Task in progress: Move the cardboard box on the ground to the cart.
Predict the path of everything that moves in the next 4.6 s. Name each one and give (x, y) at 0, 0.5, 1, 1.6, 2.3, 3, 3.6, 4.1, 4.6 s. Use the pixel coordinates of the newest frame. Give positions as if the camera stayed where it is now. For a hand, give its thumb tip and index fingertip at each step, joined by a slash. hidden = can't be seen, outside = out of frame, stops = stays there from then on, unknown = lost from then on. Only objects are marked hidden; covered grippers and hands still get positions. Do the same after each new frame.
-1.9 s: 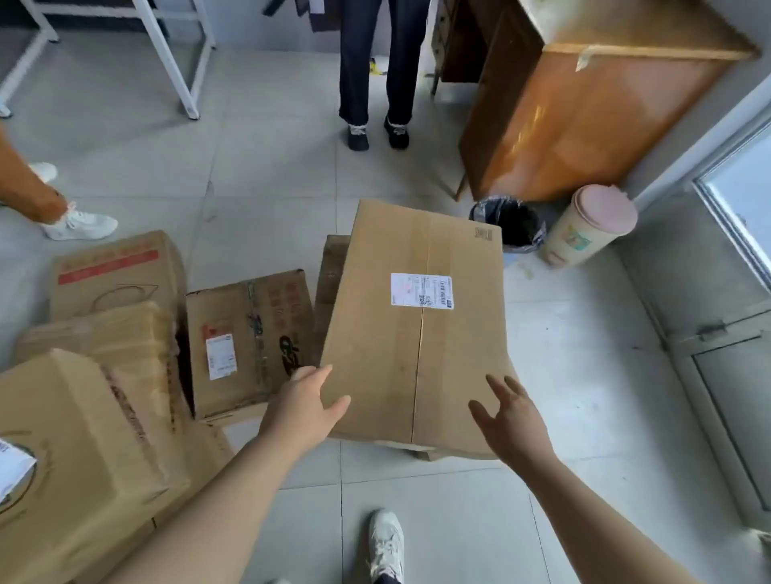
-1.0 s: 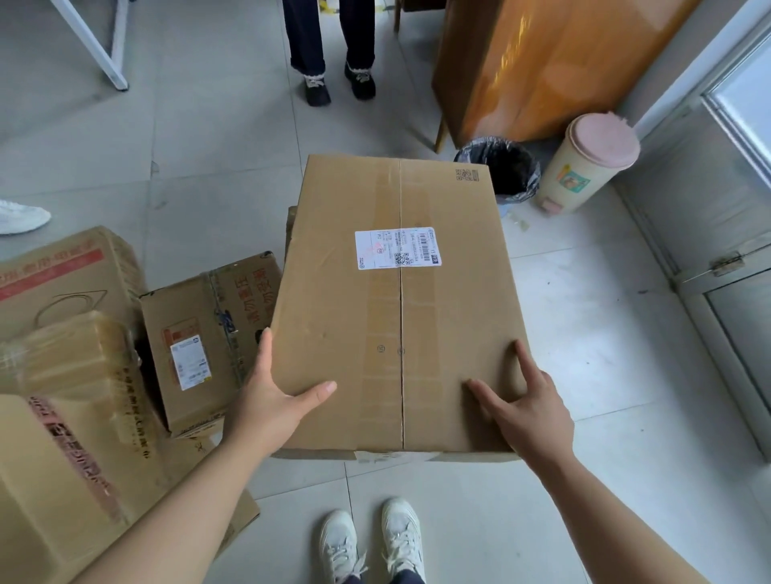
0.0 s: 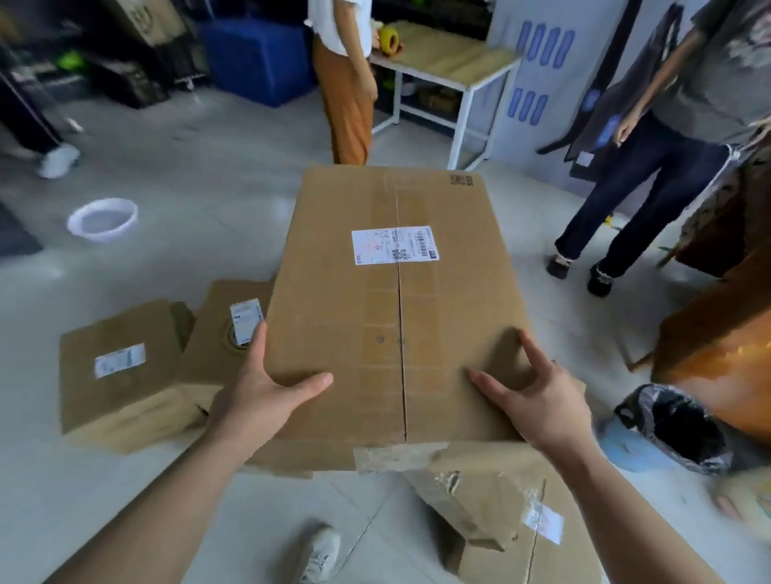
large smooth cardboard box: (399, 299) outside hidden hidden hidden hidden hidden hidden hidden
left hand: (332, 373)/(261, 315) outside unknown
right hand: (472, 370)/(519, 327) (164, 413)/(221, 314) outside unknown

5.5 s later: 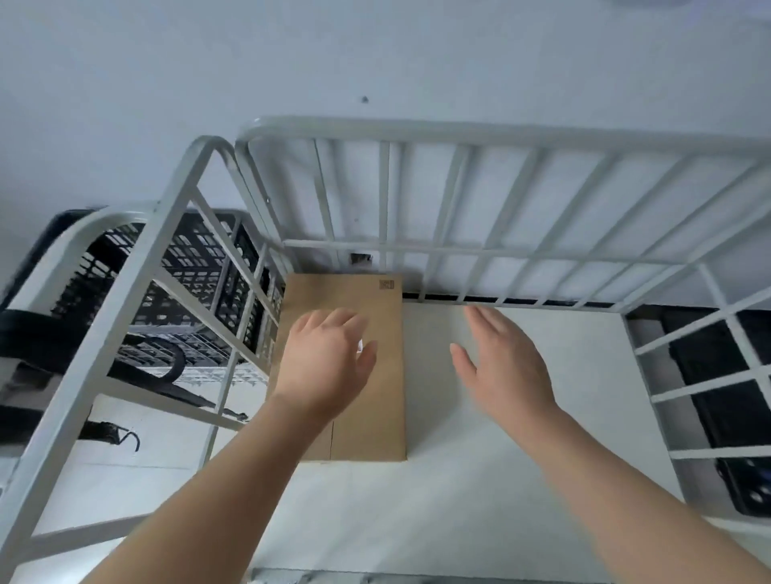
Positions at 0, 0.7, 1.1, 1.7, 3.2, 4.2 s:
left hand: (369, 344)/(365, 324) outside unknown
right hand: (457, 342)/(469, 310) outside unknown

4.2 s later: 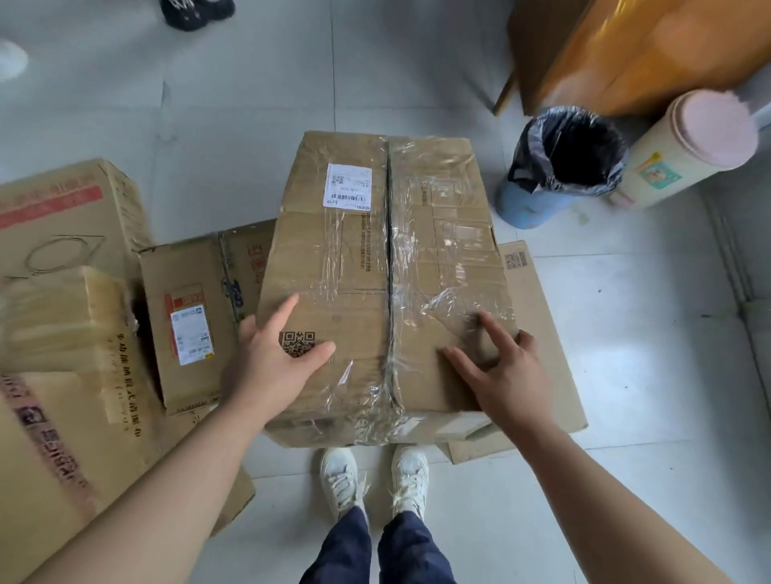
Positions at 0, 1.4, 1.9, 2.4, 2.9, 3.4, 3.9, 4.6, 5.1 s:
worn cardboard box with clear tape: (385, 283) hidden hidden hidden hidden hidden hidden outside outside

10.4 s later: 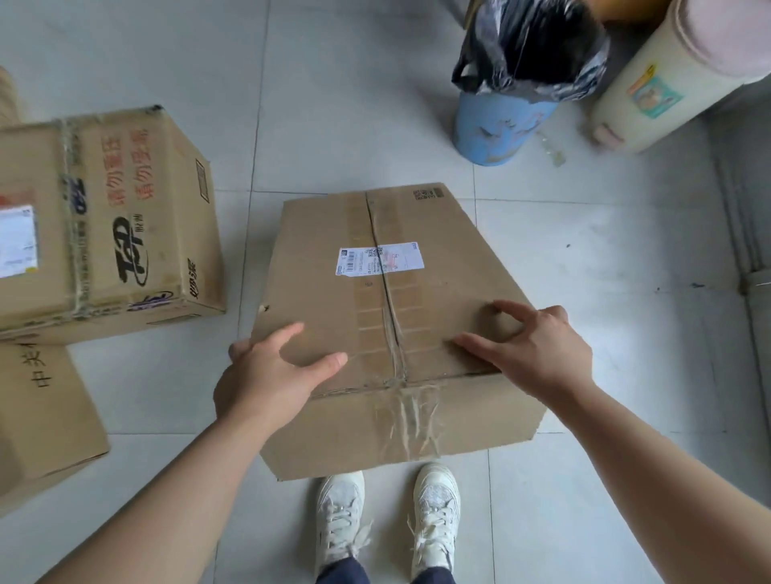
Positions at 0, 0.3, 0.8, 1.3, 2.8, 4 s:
medium cardboard box with QR code: (392, 313) (362, 356) outside hidden hidden hidden
left hand: (344, 354)/(300, 320) (276, 399)/(230, 365) unknown
right hand: (458, 333)/(492, 300) (441, 352)/(482, 306) unknown

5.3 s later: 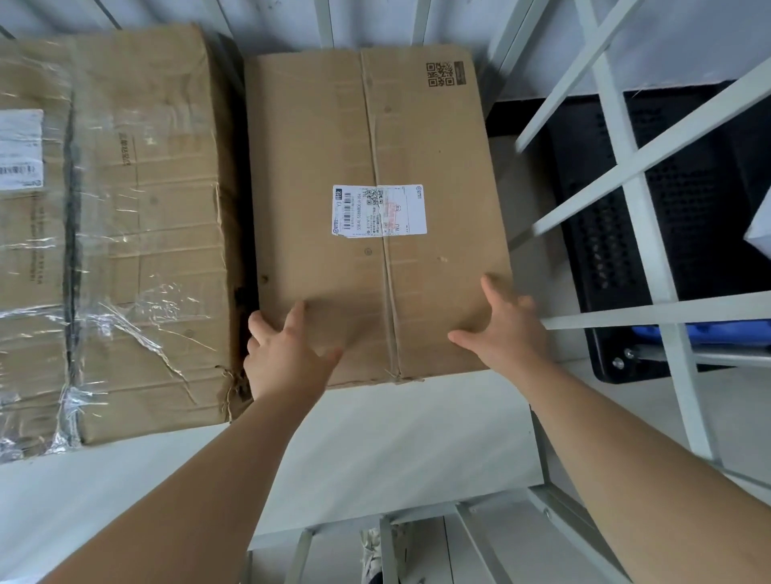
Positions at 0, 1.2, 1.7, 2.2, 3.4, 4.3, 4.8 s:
medium cardboard box with QR code: (378, 214) (406, 218) (406, 218) (406, 218) hidden hidden hidden

